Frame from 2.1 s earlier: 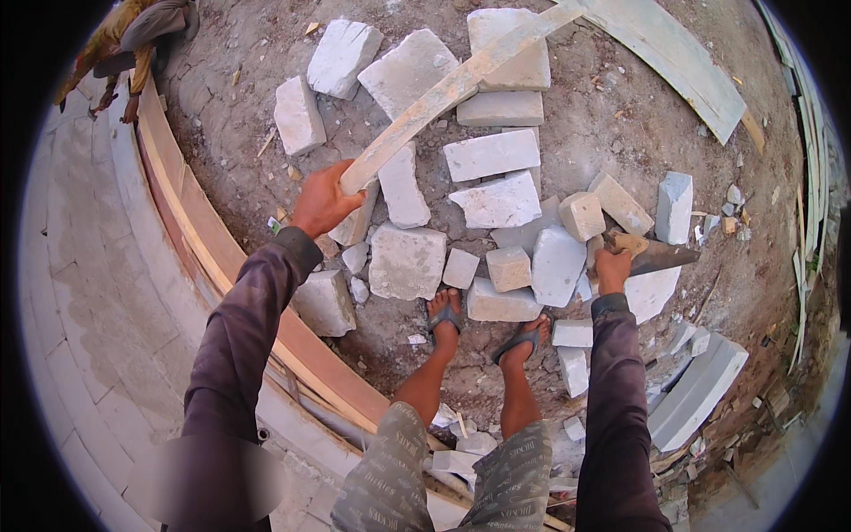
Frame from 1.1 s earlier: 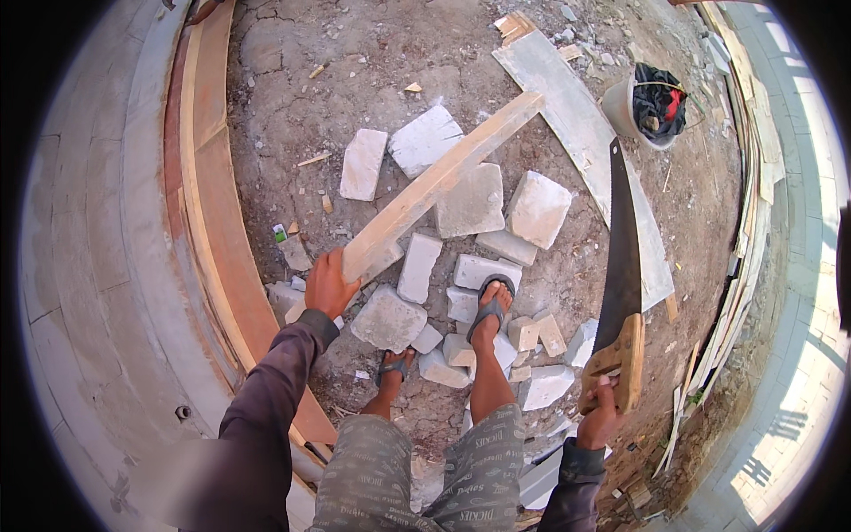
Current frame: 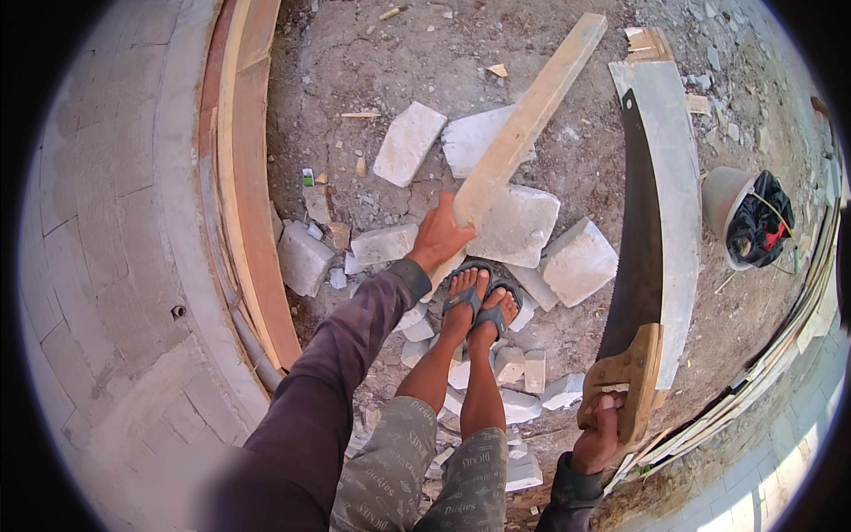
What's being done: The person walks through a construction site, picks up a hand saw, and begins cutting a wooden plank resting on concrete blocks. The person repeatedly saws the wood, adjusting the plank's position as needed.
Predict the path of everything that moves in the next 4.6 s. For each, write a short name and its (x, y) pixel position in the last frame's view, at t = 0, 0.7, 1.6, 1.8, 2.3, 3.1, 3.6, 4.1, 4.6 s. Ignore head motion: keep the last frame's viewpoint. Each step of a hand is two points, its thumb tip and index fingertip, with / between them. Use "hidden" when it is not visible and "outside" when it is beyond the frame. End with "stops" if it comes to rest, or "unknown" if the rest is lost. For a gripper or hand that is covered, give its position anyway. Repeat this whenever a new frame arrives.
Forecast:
hand saw with wooden handle: (638, 279) (717, 262) (626, 170) (590, 158) (531, 148) (507, 156) (503, 152) (534, 208) (534, 225)
long wooden plank: (508, 149) (456, 245) (430, 170) (425, 170) (428, 145) (465, 132) (458, 134) stops
left hand: (470, 229)/(451, 205) (572, 284)/(558, 272) (422, 181)/(392, 155) (421, 197)/(399, 172) (454, 152)/(443, 123) (467, 146)/(457, 120) (478, 112)/(463, 116) stops
right hand: (608, 400)/(611, 400) (673, 399)/(669, 404) (627, 282)/(634, 277) (601, 256)/(610, 252) (553, 239)/(563, 235) (524, 222)/(534, 218) (527, 218)/(535, 186) (552, 289)/(564, 255) (551, 307)/(565, 273)

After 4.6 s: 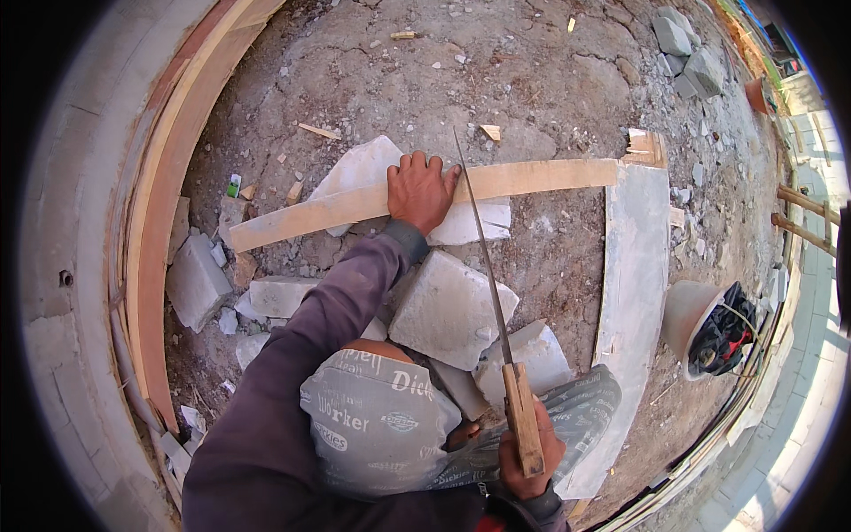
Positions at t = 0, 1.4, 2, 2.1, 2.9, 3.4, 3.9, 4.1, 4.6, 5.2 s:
hand saw with wooden handle: (500, 319) (504, 301) (470, 165) (470, 166) (548, 262) (535, 181) (537, 176) (545, 311) (541, 253) (541, 306)
long wooden plank: (423, 192) (416, 198) (414, 192) (417, 191) (466, 196) (463, 195) (466, 195) (486, 194) stops
left hand: (455, 170)/(436, 172) (454, 173)/(442, 178) (455, 201)/(444, 171) (452, 208)/(445, 172) (499, 212)/(491, 183) (498, 213)/(490, 183) (498, 212)/(490, 182) (492, 211)/(484, 181) (484, 206)/(479, 177) (489, 213)/(481, 185)
right hand: (504, 424)/(533, 385) (514, 404)/(533, 361) (482, 248)/(497, 208) (487, 246)/(504, 205) (553, 360)/(575, 321) (544, 283)/(563, 248) (543, 271)/(563, 232) (541, 410)/(568, 372) (529, 345)/(556, 300) (531, 399)/(560, 360)

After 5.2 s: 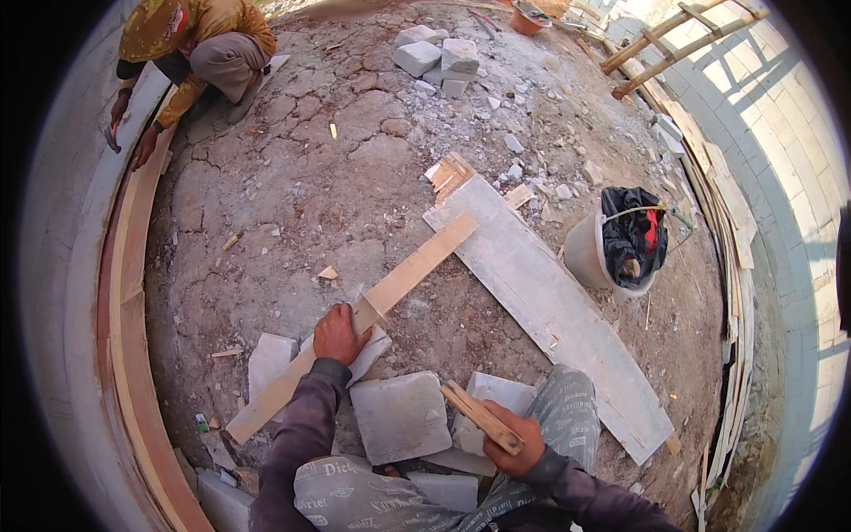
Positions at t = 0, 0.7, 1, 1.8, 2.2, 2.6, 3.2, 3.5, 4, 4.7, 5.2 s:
hand saw with wooden handle: (432, 376) (453, 377) (388, 320) (462, 371) (454, 351) (379, 283) (405, 307) (442, 349) (454, 370) (389, 306) (393, 309)
long wooden plank: (354, 319) (349, 328) (349, 328) (345, 335) (345, 334) (339, 330) (340, 333) stops
left hand: (370, 331)/(349, 316) (376, 327)/(355, 314) (376, 327)/(353, 314) (379, 324)/(360, 310) (381, 322)/(361, 306) (387, 319)/(363, 303) (385, 321)/(362, 304) (381, 324)/(360, 309) stops
right hand: (485, 440)/(479, 400) (514, 439)/(504, 410) (451, 389)/(444, 356) (528, 440)/(523, 414) (514, 411)/(504, 386) (449, 341)/(448, 331) (478, 364)/(475, 352) (506, 410)/(500, 384) (509, 429)/(505, 400) (452, 370)/(445, 340) (455, 369)/(450, 343)

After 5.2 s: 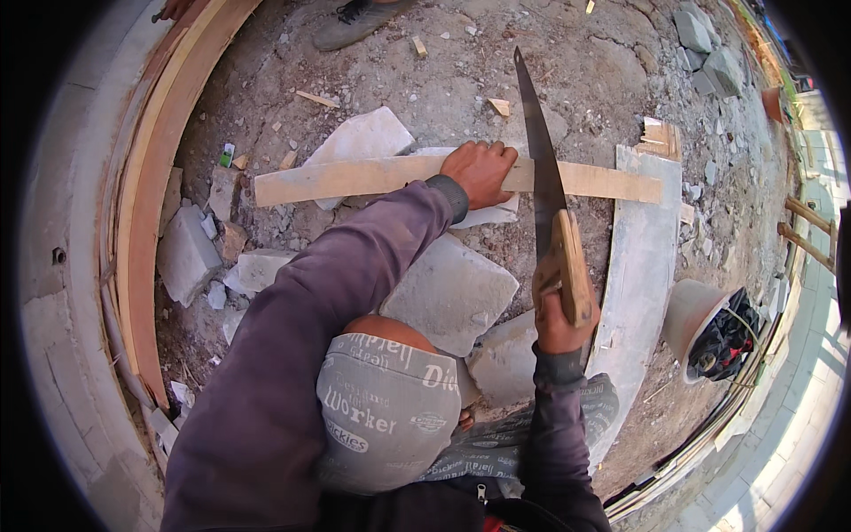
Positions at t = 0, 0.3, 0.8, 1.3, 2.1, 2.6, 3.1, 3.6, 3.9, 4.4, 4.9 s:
hand saw with wooden handle: (549, 197) (562, 309) (557, 296) (550, 245) (545, 253) (553, 287) (557, 333) (559, 349) (550, 239) (547, 192) (548, 183)
right hand: (554, 302)/(567, 274) (557, 424)/(575, 390) (555, 411)/(568, 381) (550, 356)/(569, 321) (539, 348)/(561, 313) (544, 388)/(565, 353) (546, 445)/(565, 413) (550, 457)/(570, 427) (548, 356)/(563, 325) (553, 307)/(562, 281) (553, 290)/(562, 265)

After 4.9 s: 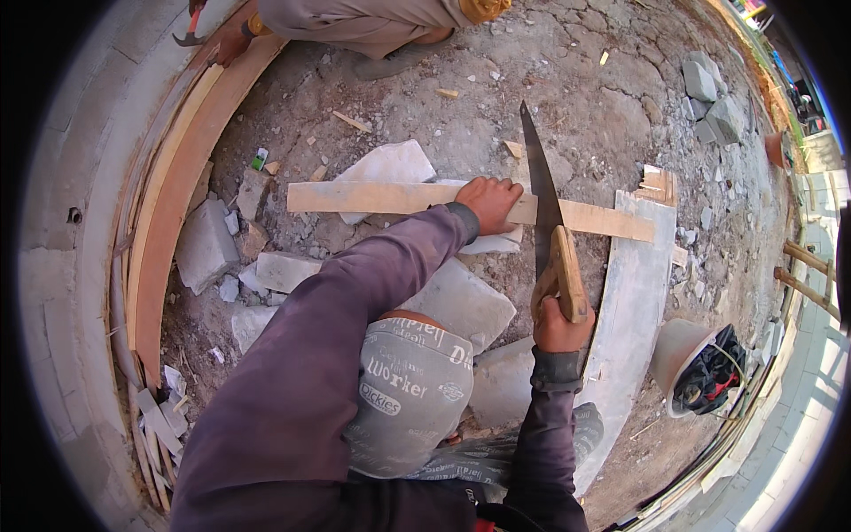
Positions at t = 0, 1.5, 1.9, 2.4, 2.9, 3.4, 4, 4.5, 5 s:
hand saw with wooden handle: (549, 219) (552, 312) (547, 304) (547, 264) (547, 217) (548, 199) (547, 196) (547, 257) (547, 314)
right hand: (546, 316)/(556, 294) (542, 404)/(544, 393) (536, 406)/(545, 385) (539, 365)/(546, 348) (541, 309)/(553, 290) (543, 290)/(553, 271) (544, 282)/(552, 267) (543, 344)/(550, 329) (536, 411)/(546, 391)

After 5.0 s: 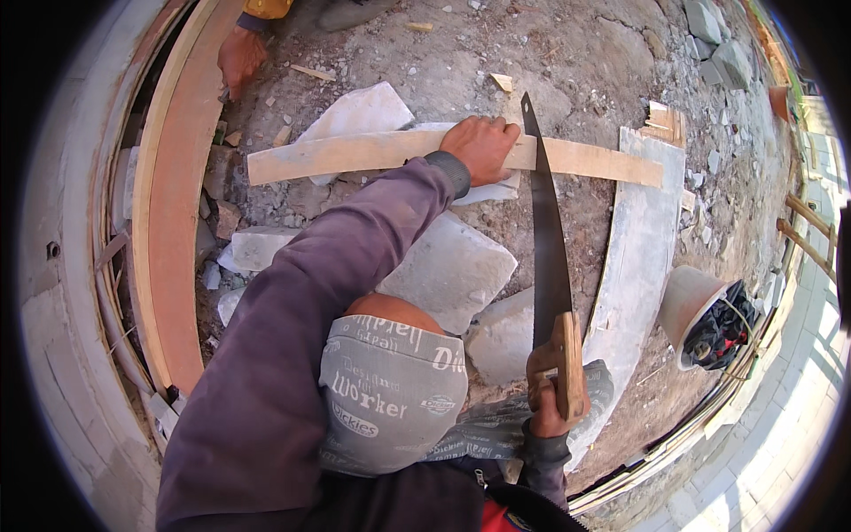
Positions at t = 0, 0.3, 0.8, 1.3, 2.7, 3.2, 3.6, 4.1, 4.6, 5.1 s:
hand saw with wooden handle: (552, 266) (544, 159) (541, 129) (589, 274) (688, 381) (642, 376) (618, 358) (625, 360) stops
long wooden plank: (460, 148) (467, 148) (474, 148) (482, 141) (442, 166) (458, 161) (458, 161) (463, 160) (451, 153) (450, 154)
short wooden offcut: hidden hidden hidden hidden (603, 162) (598, 149) (558, 126) (518, 165) stops
left hand: (508, 170)/(502, 140) (507, 168)/(502, 135) (506, 167)/(501, 135) (498, 162)/(493, 128) (545, 181)/(544, 143) (554, 137)/(564, 112) (467, 128)/(482, 92) (449, 177)/(460, 130) (439, 166)/(444, 132) (440, 163)/(447, 133)
right hand: (545, 374)/(554, 350) (544, 259)/(557, 235) (540, 219)/(560, 193) (559, 375)/(584, 345) (626, 455)/(628, 448) (603, 449)/(619, 435) (564, 411)/(602, 396) (570, 410)/(610, 396) stops

